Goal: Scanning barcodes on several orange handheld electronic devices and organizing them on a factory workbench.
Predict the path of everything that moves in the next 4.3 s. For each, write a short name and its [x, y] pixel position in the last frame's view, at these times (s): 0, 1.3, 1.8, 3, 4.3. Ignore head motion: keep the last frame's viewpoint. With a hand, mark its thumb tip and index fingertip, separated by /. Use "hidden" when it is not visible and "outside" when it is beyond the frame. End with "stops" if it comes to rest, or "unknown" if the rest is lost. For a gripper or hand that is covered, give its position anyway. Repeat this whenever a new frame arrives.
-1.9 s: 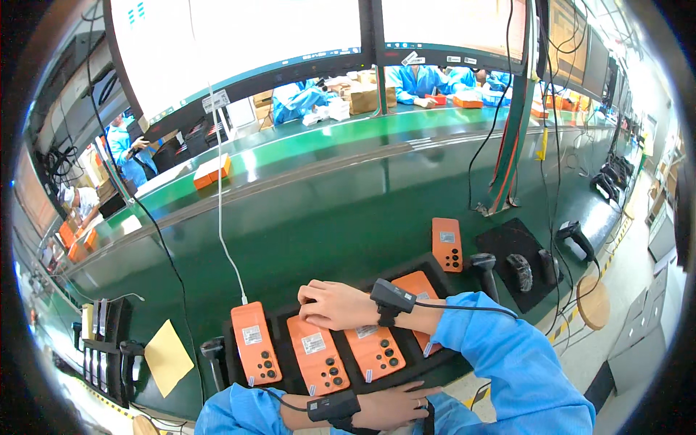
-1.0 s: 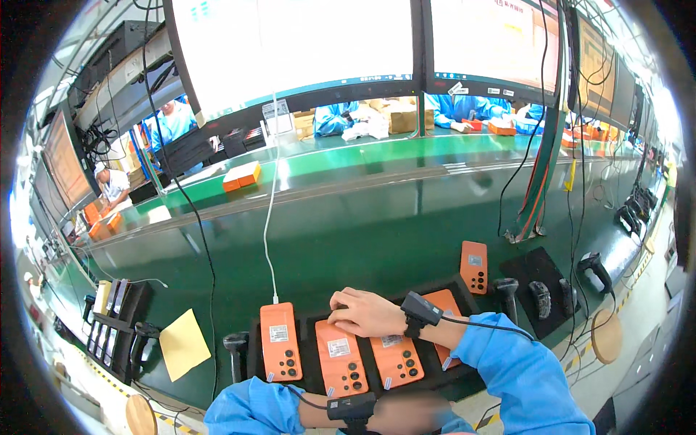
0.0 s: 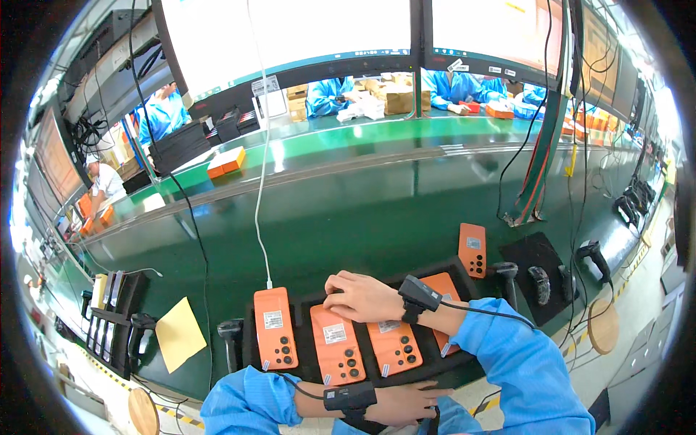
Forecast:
white charging cable: [261, 187] [261, 187] [261, 187] [262, 187] [301, 219]
left hand: [409, 422]/[428, 417] [411, 425]/[426, 418] [436, 408]/[451, 394] [289, 343]/[257, 317] [293, 357]/[275, 340]

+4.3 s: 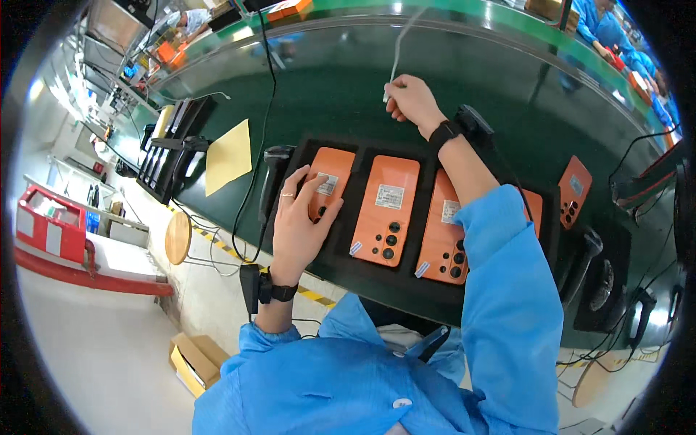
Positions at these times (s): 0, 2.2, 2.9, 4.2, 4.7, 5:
orange smartphone: [386, 210] [386, 210] [386, 210] [386, 210] [386, 210] [370, 203]
white charging cable: [399, 41] [457, 55] [425, 38] [420, 87] [427, 39] [490, 48]
black barcode scanner: [273, 177] [273, 177] [280, 162] [325, 226] [261, 182] [262, 167]
right hand: [386, 84]/[387, 93] [406, 144]/[417, 142] [397, 151]/[407, 148] [402, 143]/[407, 137] [397, 137]/[406, 138] [382, 119]/[389, 122]

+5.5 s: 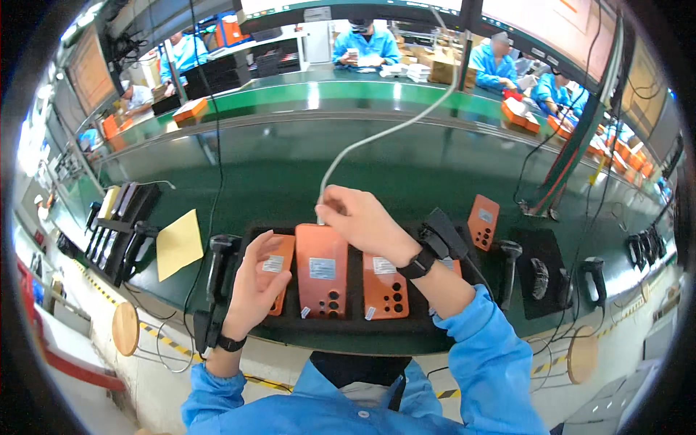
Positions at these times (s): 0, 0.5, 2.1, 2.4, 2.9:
orange smartphone: [322, 271] [315, 276] [337, 253] stops
white charging cable: [389, 130] [386, 150] [340, 143] [331, 167] [331, 167]
left hand: [286, 273]/[269, 230] [312, 262]/[310, 232] [345, 217]/[342, 197] [321, 168]/[316, 141] [183, 252]/[190, 199]
right hand: [321, 205]/[327, 207] [311, 229]/[320, 226] [365, 230]/[370, 221] [368, 236]/[373, 225] [366, 237]/[369, 225]

